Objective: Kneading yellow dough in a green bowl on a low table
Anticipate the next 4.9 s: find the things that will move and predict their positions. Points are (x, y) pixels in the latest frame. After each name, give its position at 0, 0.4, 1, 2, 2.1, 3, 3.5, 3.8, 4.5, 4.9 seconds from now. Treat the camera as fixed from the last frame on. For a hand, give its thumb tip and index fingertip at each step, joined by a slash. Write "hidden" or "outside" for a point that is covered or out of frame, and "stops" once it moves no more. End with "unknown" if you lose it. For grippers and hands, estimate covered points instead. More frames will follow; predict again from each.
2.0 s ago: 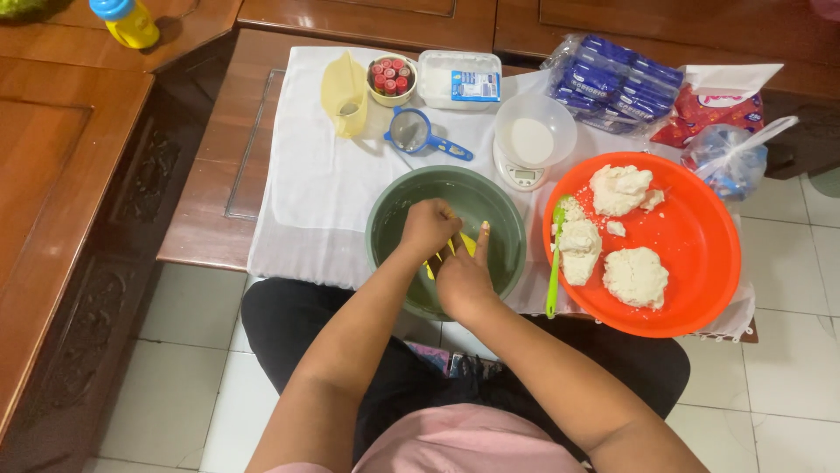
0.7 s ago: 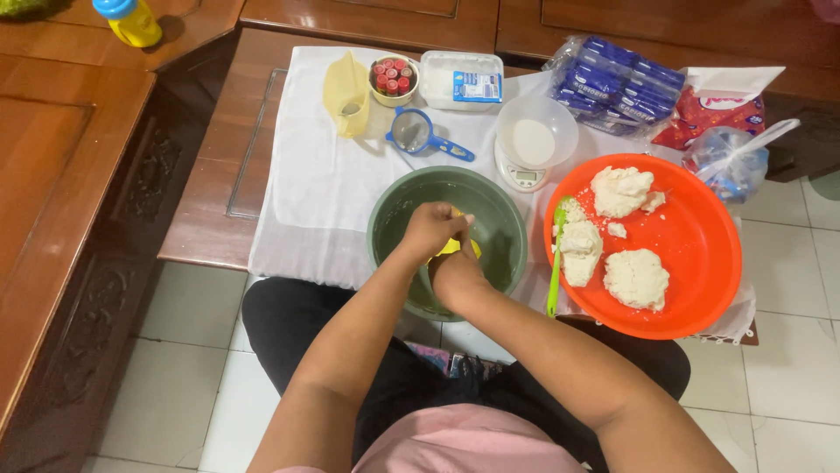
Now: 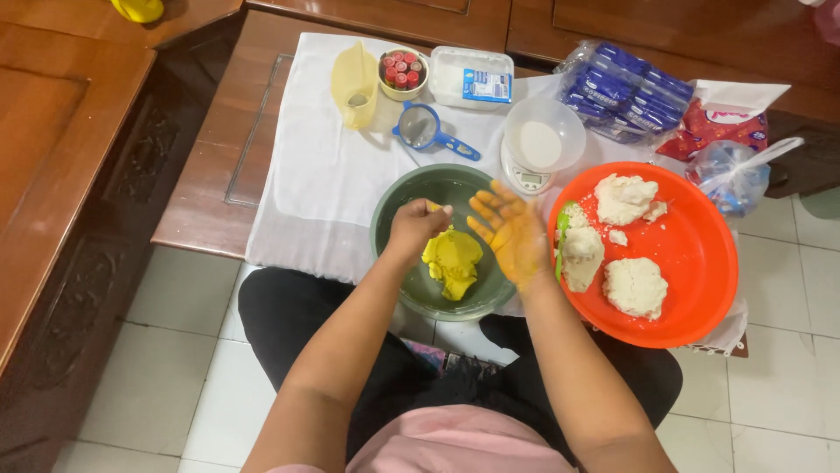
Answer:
left hand: (450, 210)/(443, 217) (455, 201)/(455, 220) (475, 216)/(469, 221) (436, 191)/(457, 215) (449, 195)/(460, 213) (458, 195)/(457, 205) (469, 212)/(458, 208) (472, 210)/(463, 201) (457, 199)/(463, 217) (502, 256)/(491, 224)
right hand: (536, 198)/(497, 184) (528, 211)/(478, 192) (545, 214)/(487, 188) (516, 234)/(469, 206) (527, 234)/(477, 205) (525, 218)/(465, 200) (516, 224)/(454, 212) (527, 223)/(459, 207) (512, 230)/(449, 215) (535, 194)/(493, 181)

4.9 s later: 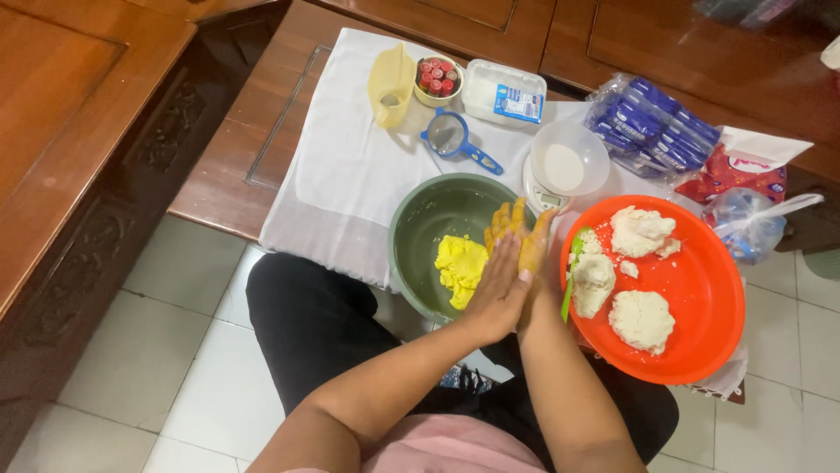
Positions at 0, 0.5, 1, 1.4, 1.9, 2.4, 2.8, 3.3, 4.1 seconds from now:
left hand: (525, 269)/(515, 237) (552, 329)/(534, 256) (569, 305)/(532, 231) (551, 309)/(518, 253) (439, 180)/(478, 198) (412, 188)/(455, 192) (407, 195)/(453, 195) (427, 207)/(469, 218) (412, 195)/(460, 191)
right hand: (558, 214)/(518, 196) (577, 206)/(528, 194) (564, 250)/(537, 197) (577, 188)/(543, 175) (483, 239)/(491, 208) (452, 285)/(449, 252) (489, 262)/(460, 259) (466, 238)/(466, 245) (434, 289)/(451, 249)

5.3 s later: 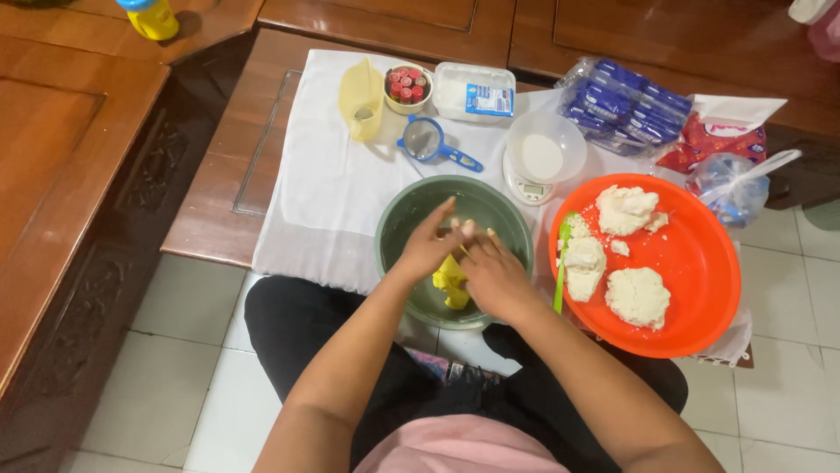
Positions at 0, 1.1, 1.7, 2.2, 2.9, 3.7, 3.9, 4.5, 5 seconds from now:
yellow dough: (451, 280) (451, 280) (451, 280) (451, 280) (440, 271) (399, 247) (400, 247) (403, 247) (423, 213)
left hand: (470, 234)/(453, 198) (441, 201)/(457, 218) (499, 271)/(491, 226) (456, 217)/(446, 229) (405, 236)/(388, 209) (389, 224)/(387, 214) (386, 220)/(385, 210) (391, 227)/(387, 216) (394, 223)/(390, 212)
right hand: (469, 281)/(464, 256) (454, 302)/(444, 257) (434, 284)/(442, 256) (464, 288)/(467, 257) (460, 260)/(470, 244) (418, 287)/(423, 283) (393, 279)/(398, 277) (404, 249)/(402, 257) (415, 299)/(428, 298)

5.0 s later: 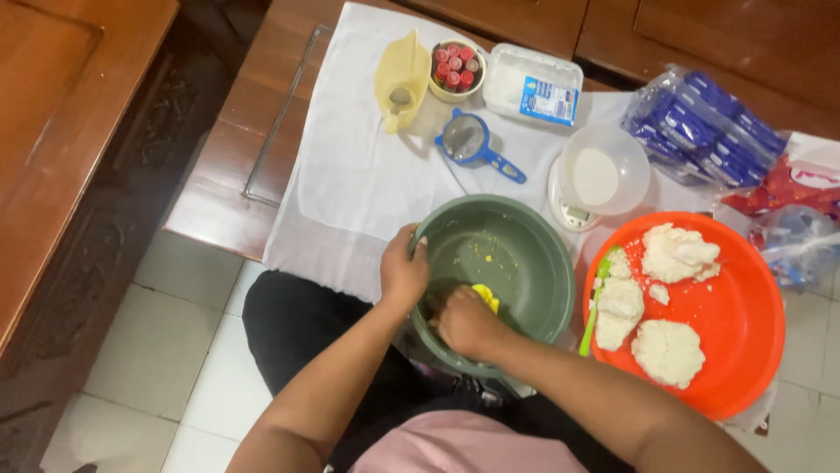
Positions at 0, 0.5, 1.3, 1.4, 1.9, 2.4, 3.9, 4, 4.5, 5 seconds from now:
yellow dough: (480, 302) (466, 311) (471, 288) (469, 294) (465, 330) (476, 289) (454, 317) (451, 320) (457, 271) (453, 318)
green plastic bowl: (490, 286) (497, 291) (486, 280) (483, 282) (485, 286) (484, 285) (470, 272) stops
left hand: (425, 243)/(421, 227) (422, 269)/(414, 255) (418, 247)/(418, 234) (417, 247)/(415, 236) (418, 247)/(417, 233) (420, 248)/(418, 234) (391, 247)/(393, 240) (391, 247)/(394, 241) (394, 244)/(397, 237) (399, 242)/(401, 236)
right hand: (436, 324)/(448, 322) (421, 288)/(439, 288) (412, 276)/(422, 277) (407, 270)/(416, 272) (451, 304)/(451, 289) (417, 300)/(431, 299) (436, 291)/(451, 272) (433, 300)/(438, 265) (396, 283)/(405, 287) (442, 270)/(449, 265)

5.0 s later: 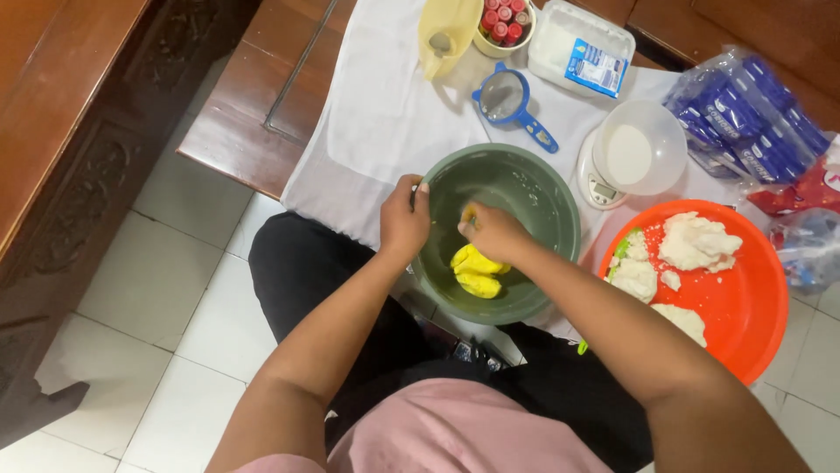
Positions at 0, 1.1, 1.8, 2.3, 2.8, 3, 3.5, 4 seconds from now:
yellow dough: (478, 269) (478, 269) (473, 237) (466, 215) (468, 253) (469, 262) (465, 261) (461, 260)
left hand: (425, 190)/(427, 184) (419, 199)/(420, 194) (420, 200)/(415, 172) (419, 201)/(426, 166) (422, 201)/(423, 168) (428, 201)/(430, 169) (430, 193)/(428, 163) (425, 194)/(421, 182)
right hand: (461, 226)/(467, 223) (456, 262)/(453, 251) (437, 273)/(452, 267) (437, 214)/(446, 215) (482, 213)/(484, 232) (484, 205)/(487, 210) (423, 246)/(432, 244) (465, 197)/(449, 215)

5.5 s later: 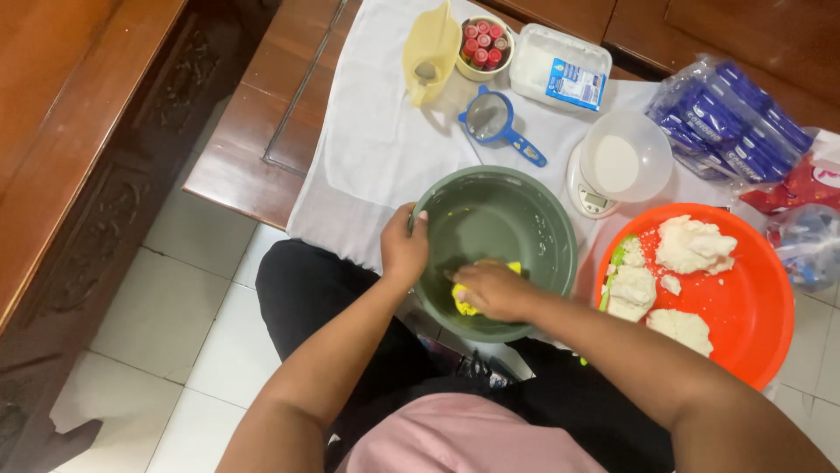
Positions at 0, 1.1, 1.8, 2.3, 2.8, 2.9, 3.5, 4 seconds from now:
yellow dough: (475, 292) (460, 287) (469, 275) (469, 254) (456, 290) (471, 289) (486, 254) (454, 222)
left hand: (423, 215)/(422, 206) (414, 224)/(410, 211) (412, 226)/(407, 214) (413, 222)/(408, 210) (414, 227)/(408, 213) (413, 228)/(407, 215) (418, 223)/(407, 198) (417, 233)/(411, 206)
right hand: (459, 293)/(457, 282) (442, 254)/(436, 234) (453, 212)/(457, 228) (441, 277)/(443, 268) (426, 253)/(438, 259) (442, 247)/(456, 252) (430, 285)/(448, 275) (467, 189)/(473, 200)

